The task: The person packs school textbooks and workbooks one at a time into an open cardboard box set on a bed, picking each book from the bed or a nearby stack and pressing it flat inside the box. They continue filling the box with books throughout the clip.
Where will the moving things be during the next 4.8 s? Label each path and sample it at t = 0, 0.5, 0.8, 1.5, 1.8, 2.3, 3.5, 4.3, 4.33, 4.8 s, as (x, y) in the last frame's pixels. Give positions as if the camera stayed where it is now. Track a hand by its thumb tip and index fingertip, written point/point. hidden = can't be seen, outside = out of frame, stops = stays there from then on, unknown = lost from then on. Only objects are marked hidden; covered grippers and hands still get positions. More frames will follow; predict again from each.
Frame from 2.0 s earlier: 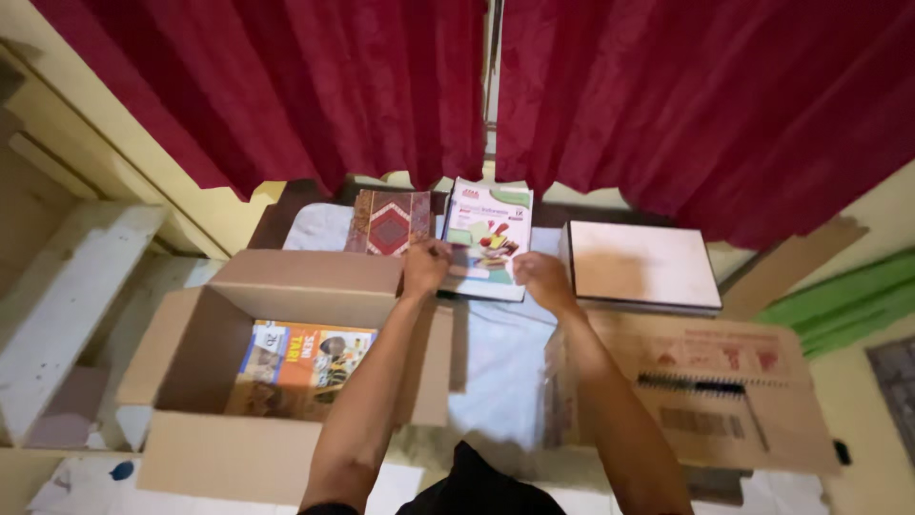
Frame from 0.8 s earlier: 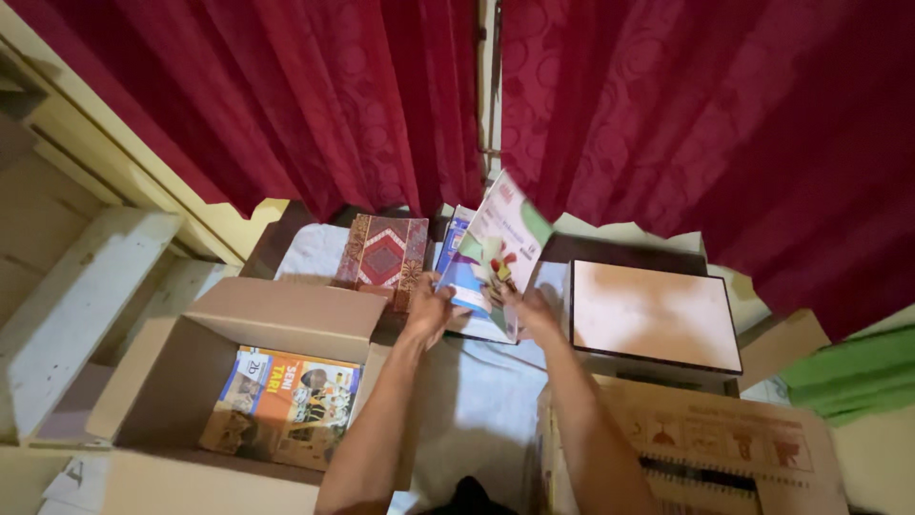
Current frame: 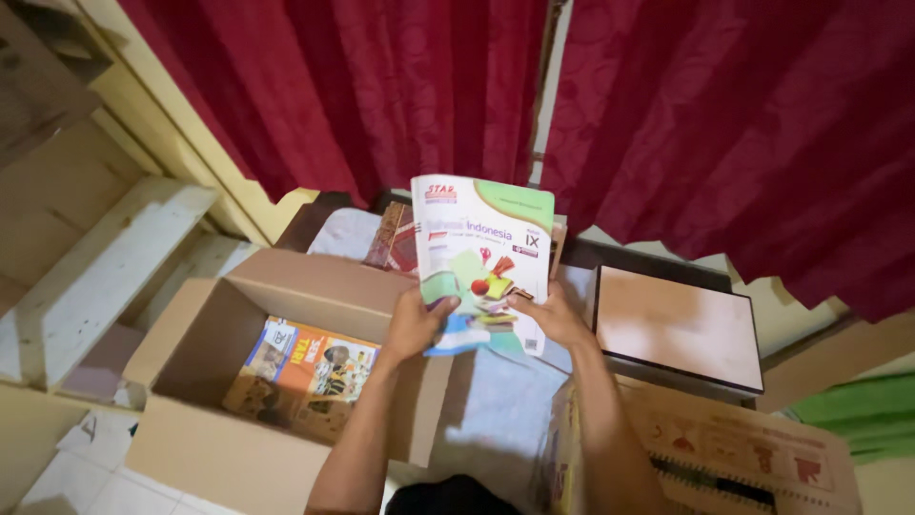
white and green Bahasa Indonesia workbook: (483, 266) (490, 281) (483, 296) (491, 276) (409, 293) (297, 343) (317, 382) (310, 385) stops
left hand: (457, 302)/(454, 291) (441, 272)/(440, 270) (440, 249)/(443, 244) (428, 332)/(427, 319) (327, 328)/(324, 316) (219, 331)/(214, 317) (268, 385)/(265, 358) (271, 390)/(277, 365) (274, 381)/(279, 359) (352, 298)/(351, 293)
right hand: (510, 301)/(509, 281) (518, 297)/(511, 289) (516, 307)/(509, 293) (530, 274)/(539, 251) (490, 291)/(502, 253) (358, 350)/(361, 334) (342, 392)/(358, 368) (303, 386)/(319, 362) (307, 380)/(321, 359) (404, 315)/(402, 305)

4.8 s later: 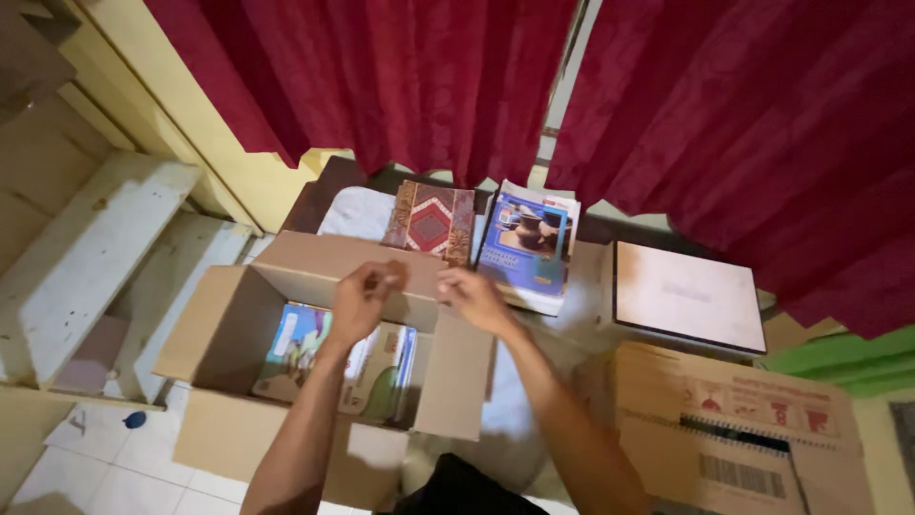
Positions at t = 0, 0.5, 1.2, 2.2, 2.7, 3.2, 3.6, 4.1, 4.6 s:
blue Prakarya textbook with pottery photo: (526, 240) (526, 240) (534, 242) (526, 268) (520, 277) (502, 293) (475, 265) (373, 306) (337, 318)
left hand: (394, 276)/(391, 271) (506, 266)/(508, 261) (518, 270)/(494, 250) (509, 309)/(508, 289) (499, 280)/(496, 282) (464, 267)/(464, 271) (436, 329)/(437, 318) (299, 352)/(300, 341) (250, 337)/(218, 298)
right hand: (441, 291)/(437, 281) (546, 285)/(546, 276) (541, 294)/(549, 287) (566, 279)/(562, 262) (559, 288)/(551, 280) (543, 303)/(535, 295) (513, 292)/(509, 270) (443, 289)/(438, 266) (415, 314)/(414, 297)

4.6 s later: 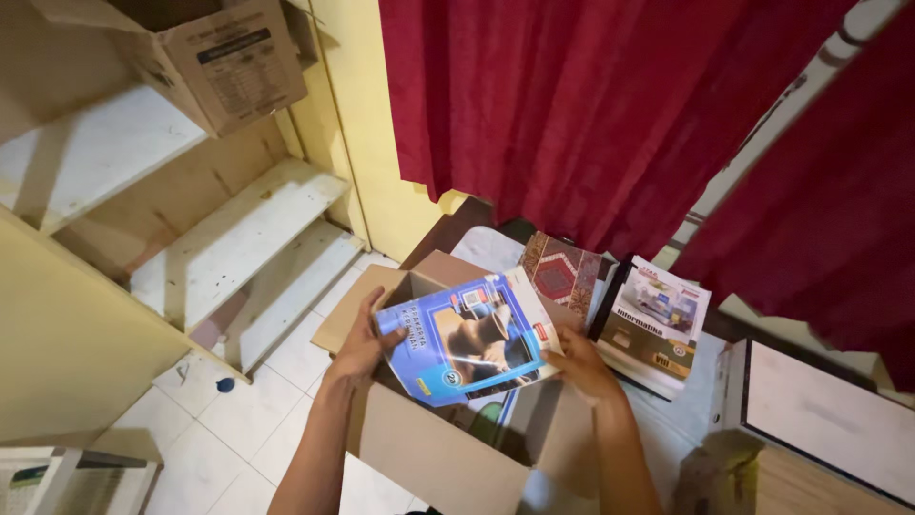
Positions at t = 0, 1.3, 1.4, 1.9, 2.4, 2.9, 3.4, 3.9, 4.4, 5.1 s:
blue Prakarya textbook with pottery photo: (466, 336) (451, 369) (452, 374) (449, 380) (450, 379) (460, 385) stops
left hand: (405, 331)/(384, 290) (421, 318)/(428, 306) (423, 328)/(430, 311) (418, 353)/(421, 346) (417, 360)/(421, 351) (457, 318)/(460, 307) (604, 323)/(609, 320) (644, 364)/(636, 340) (627, 329)/(610, 320) (658, 319)/(664, 320)
right hand: (542, 353)/(540, 337) (481, 392)/(489, 399) (489, 396)/(496, 397) (469, 426)/(460, 400) (449, 421)/(462, 400) (483, 345)/(485, 335) (671, 344)/(668, 340) (659, 380)/(664, 365) (655, 390)/(663, 387) (678, 352)/(689, 346)

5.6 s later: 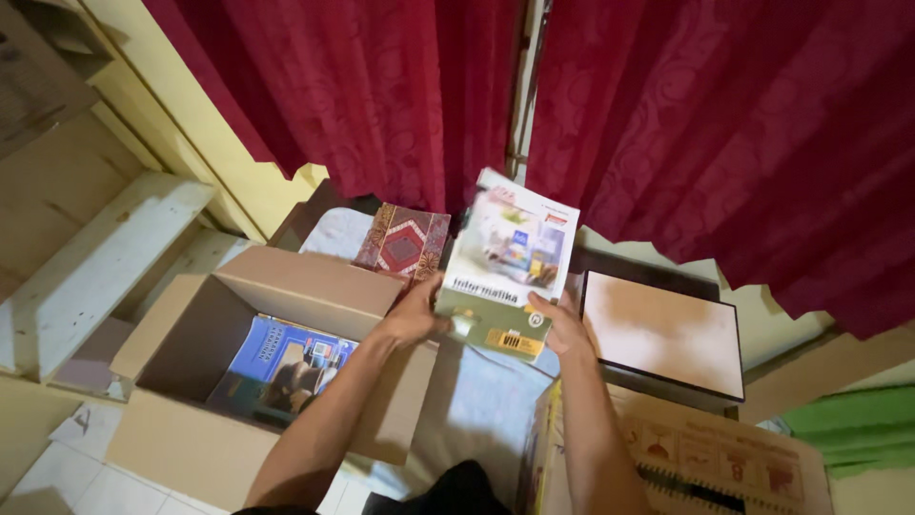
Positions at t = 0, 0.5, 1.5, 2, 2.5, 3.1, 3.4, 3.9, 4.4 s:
white and olive Informatika workbook: (508, 265) (431, 289) (320, 287) (237, 320) (245, 347) (264, 372) (261, 371) (254, 372) (253, 377)
left hand: (453, 327)/(460, 281) (392, 314)/(390, 287) (267, 342)/(267, 323) (183, 304)/(174, 290) (213, 323)/(199, 295) (264, 322)/(242, 290) (265, 322)/(248, 298) (268, 344)/(284, 329) (268, 345)/(270, 336)
right hand: (530, 294)/(533, 273) (464, 317)/(463, 297) (391, 270)/(392, 247) (325, 332)/(331, 308) (330, 365)/(340, 340) (335, 388)/(346, 380) (331, 387)/(344, 378) (327, 361)/(338, 346) (295, 360)/(304, 344)

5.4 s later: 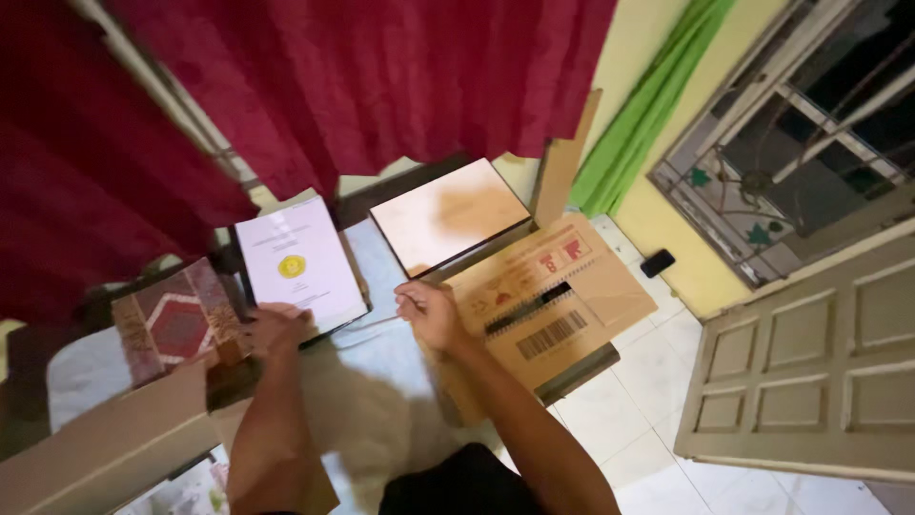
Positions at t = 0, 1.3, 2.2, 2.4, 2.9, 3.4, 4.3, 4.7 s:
white bound thesis with yellow emblem: (293, 266) (311, 261) (314, 321) (319, 351) (330, 303) (330, 304) (241, 359) (157, 430)
left hand: (322, 307)/(258, 298) (304, 313)/(287, 287) (281, 347)/(240, 324) (264, 365)/(255, 348) (252, 321)/(194, 301) (330, 296)/(284, 248) outside/(137, 454) outside
right hand: (397, 296)/(393, 289) (364, 261)/(384, 237) (368, 328)/(353, 302) (372, 318)/(357, 312) (369, 296)/(360, 275) (369, 292)/(353, 273) (272, 326)/(258, 311) (174, 411)/(172, 378)

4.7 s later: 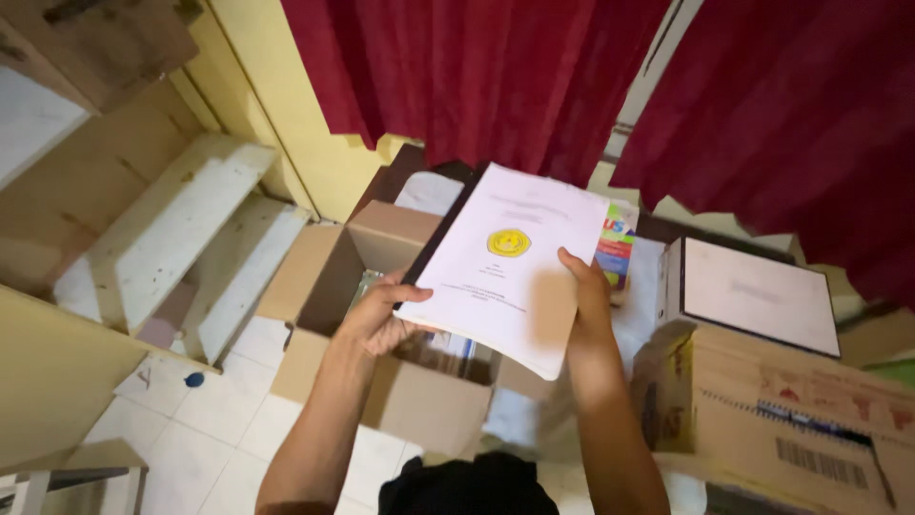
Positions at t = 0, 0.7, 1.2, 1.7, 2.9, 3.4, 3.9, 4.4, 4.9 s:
white bound thesis with yellow emblem: (505, 262) (413, 257) (402, 284) (415, 306) (416, 328) (415, 329) (410, 327) stops
left hand: (426, 295)/(443, 268) (306, 254)/(292, 230) (338, 222)/(322, 190) (368, 247)/(369, 231) (385, 276)/(376, 259) (374, 315)/(377, 277) (371, 349)/(422, 298) (374, 360)/(410, 304) (378, 358)/(392, 325)
right hand: (563, 259)/(560, 241) (502, 293)/(516, 259) (473, 311)/(481, 292) (465, 324)/(475, 317) (456, 343)/(465, 344) (440, 365)/(446, 337) (450, 367)/(447, 307) (437, 365)/(454, 321) (427, 375)/(437, 348)

